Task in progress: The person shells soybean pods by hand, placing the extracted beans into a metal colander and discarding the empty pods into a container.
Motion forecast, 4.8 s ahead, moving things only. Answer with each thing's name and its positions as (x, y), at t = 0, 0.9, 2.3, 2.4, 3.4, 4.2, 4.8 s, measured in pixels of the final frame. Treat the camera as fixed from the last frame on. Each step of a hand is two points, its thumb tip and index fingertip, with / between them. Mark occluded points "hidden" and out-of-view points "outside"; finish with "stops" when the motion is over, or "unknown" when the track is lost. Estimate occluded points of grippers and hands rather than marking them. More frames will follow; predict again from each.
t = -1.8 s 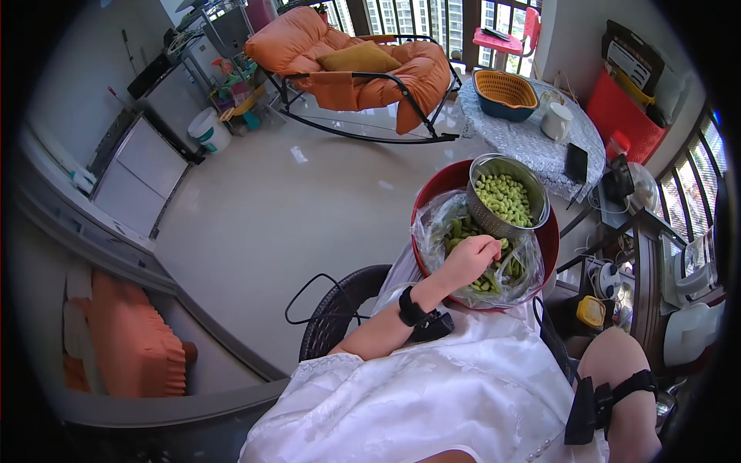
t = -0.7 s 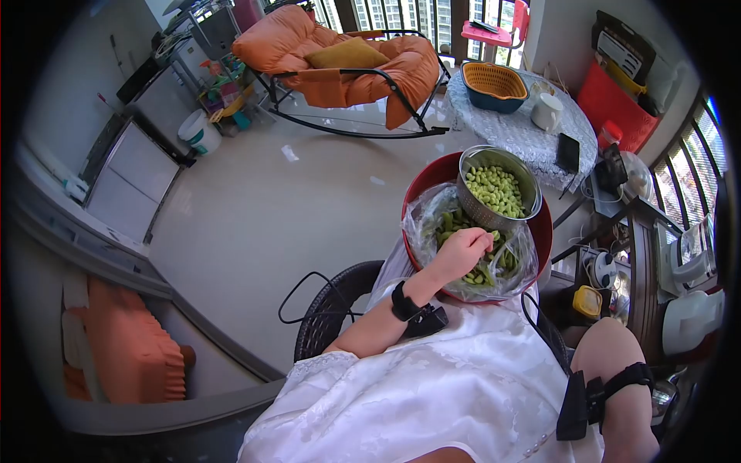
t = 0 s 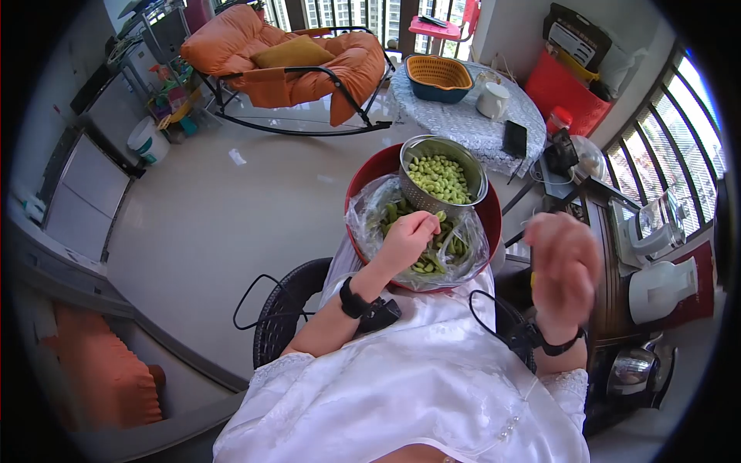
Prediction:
green soybean pod: (440, 216) (455, 229) (453, 237) (452, 238) (446, 226) (449, 238) (448, 236)
left hand: (434, 220)/(435, 234) (447, 239)/(448, 239) (442, 236)/(440, 244) (442, 236)/(440, 244) (437, 225)/(436, 238) (451, 232)/(447, 252) (444, 238)/(439, 246)
right hand: (559, 277)/(550, 279) (462, 232)/(456, 234) (453, 242)/(456, 234) (451, 245)/(452, 235) (465, 215)/(462, 203) (456, 236)/(445, 236) (473, 191)/(475, 172)

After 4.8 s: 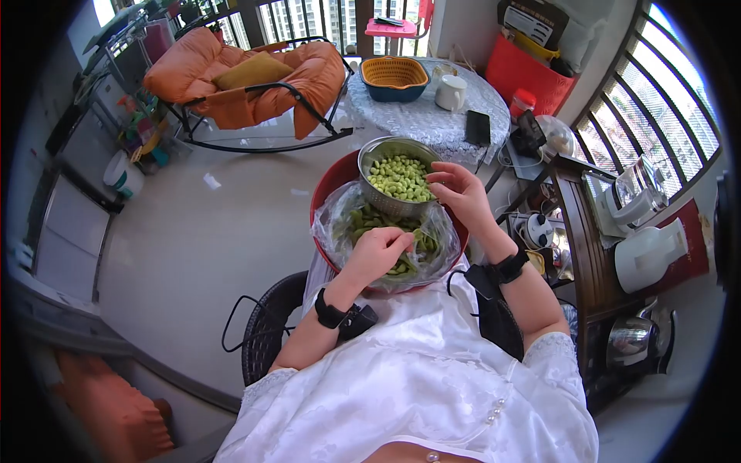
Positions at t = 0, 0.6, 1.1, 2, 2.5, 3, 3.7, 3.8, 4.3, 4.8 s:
green soybean pod: (413, 235) (447, 222) hidden hidden hidden hidden hidden hidden hidden hidden
left hand: (409, 238)/(407, 246) (395, 243)/(393, 238) (380, 259)/(384, 255) (413, 244)/(409, 229) (416, 249)/(408, 239) (415, 252)/(409, 245) (413, 250)/(408, 245) (412, 248)/(408, 243) (407, 237)/(412, 249) (406, 239)/(407, 242)
right hand: (433, 187)/(433, 167) (455, 226)/(453, 223) (487, 227)/(491, 222) (418, 239)/(414, 238) (420, 242)/(418, 243) (419, 243)/(420, 247) (417, 243)/(420, 244) (417, 244)/(420, 245) (419, 241)/(419, 243) (418, 240)/(417, 228)

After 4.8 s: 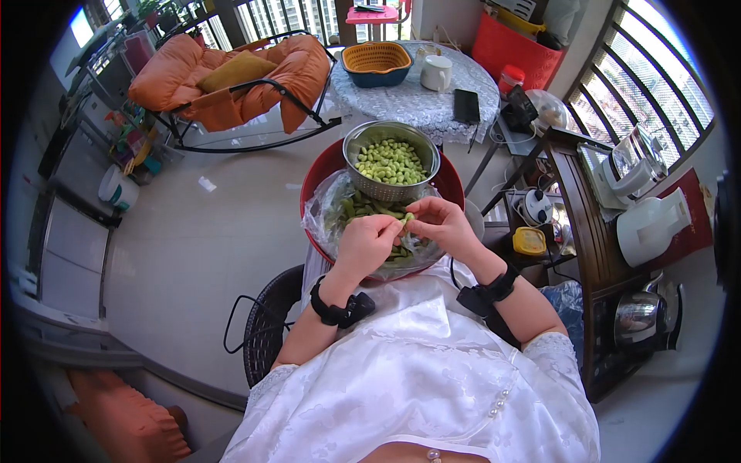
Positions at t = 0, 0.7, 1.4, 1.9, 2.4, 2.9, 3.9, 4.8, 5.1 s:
green soybean pod: (408, 219) (403, 216) (405, 215) (398, 206) (405, 210) (404, 213) (399, 211) (396, 199) (395, 198)
left hand: (397, 224)/(398, 227) (395, 222)/(395, 223) (396, 223)/(396, 222) (390, 215)/(396, 216) (398, 218)/(406, 213) (395, 220)/(397, 214) (391, 216)/(391, 212) (397, 217)/(396, 210) (399, 217)/(397, 213)
right hand: (410, 224)/(408, 212) (411, 222)/(408, 208) (420, 207)/(413, 204) (418, 174)/(415, 161) (409, 209)/(405, 206) (414, 207)/(407, 212) (409, 211)/(408, 201) (420, 173)/(422, 160) (413, 193)/(414, 185)

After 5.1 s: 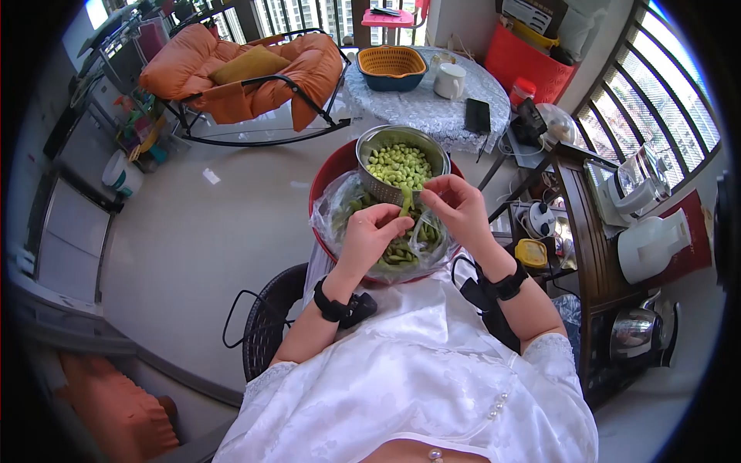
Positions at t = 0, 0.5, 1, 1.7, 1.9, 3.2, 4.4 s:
green soybean pod: (406, 203) (417, 207) (421, 212) (417, 211) (419, 211) (413, 205) (414, 206)
left hand: (408, 222)/(407, 217) (415, 232)/(412, 219) (415, 236)/(413, 225) (410, 227)/(408, 220) (405, 221)/(405, 218) stops
right hand: (424, 199)/(425, 191) (422, 216)/(418, 217) (420, 224)/(420, 225) (414, 228)/(418, 223) stops

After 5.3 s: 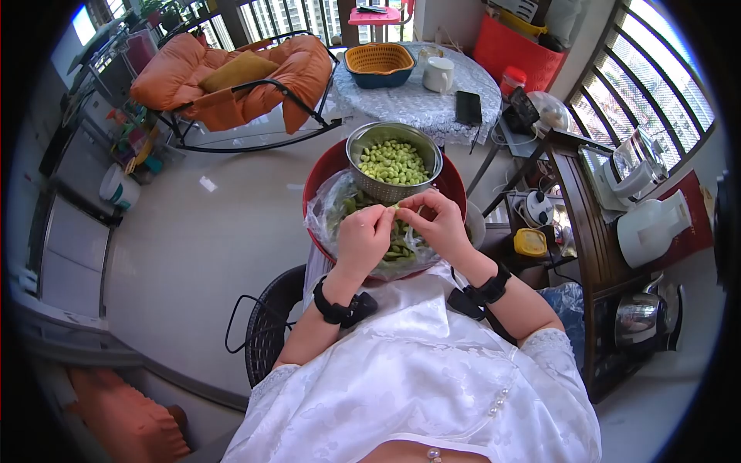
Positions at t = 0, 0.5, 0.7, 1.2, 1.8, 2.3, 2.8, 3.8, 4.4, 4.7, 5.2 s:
green soybean pod: (394, 208) (397, 210) (388, 212) (410, 212) (497, 187) hidden hidden hidden hidden hidden hidden
left hand: (390, 210)/(388, 220) (390, 211)/(384, 223) (386, 211)/(383, 223) (399, 215)/(400, 217) (389, 225)/(385, 223) (377, 220)/(373, 218) (380, 223)/(375, 223) (384, 228)/(379, 227) (381, 225)/(377, 224) (382, 222)/(377, 222) (382, 216)/(382, 210)
right hand: (402, 213)/(406, 207) (405, 210)/(410, 208) (419, 179)/(424, 172) (418, 216)/(413, 196) (490, 189)/(493, 177) (414, 224)/(415, 217) (409, 231)/(412, 228) (488, 198)/(487, 194) (478, 202)/(481, 206) (471, 214)/(473, 217) (457, 232)/(462, 229)

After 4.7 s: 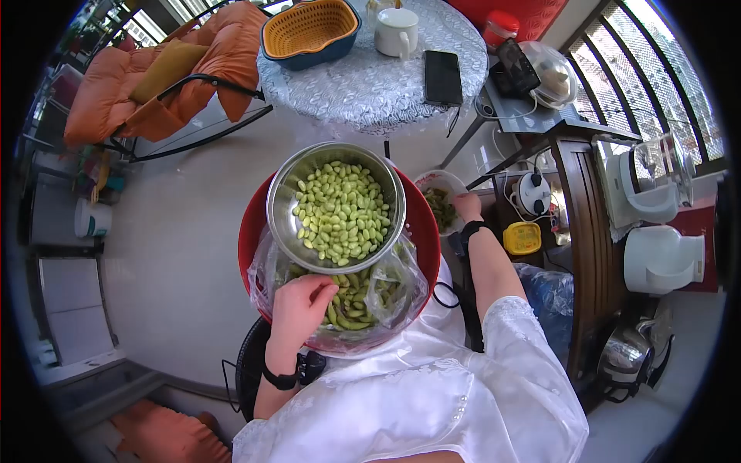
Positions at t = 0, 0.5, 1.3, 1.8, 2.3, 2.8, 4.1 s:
green soybean pod: hidden hidden hidden hidden (334, 303) (338, 318) (344, 315)
left hand: (334, 290)/(329, 286) (333, 282)/(332, 271) (322, 294)/(319, 287) (317, 306)/(319, 299) (338, 324)/(341, 305) (341, 333)/(335, 322) (339, 329)/(338, 327)
right hand: (453, 197)/(456, 198) (439, 211)/(445, 204) (455, 203)/(449, 191) (352, 295)/(355, 280) (345, 319)/(344, 306) (352, 320)/(347, 308) (349, 314)/(352, 307)

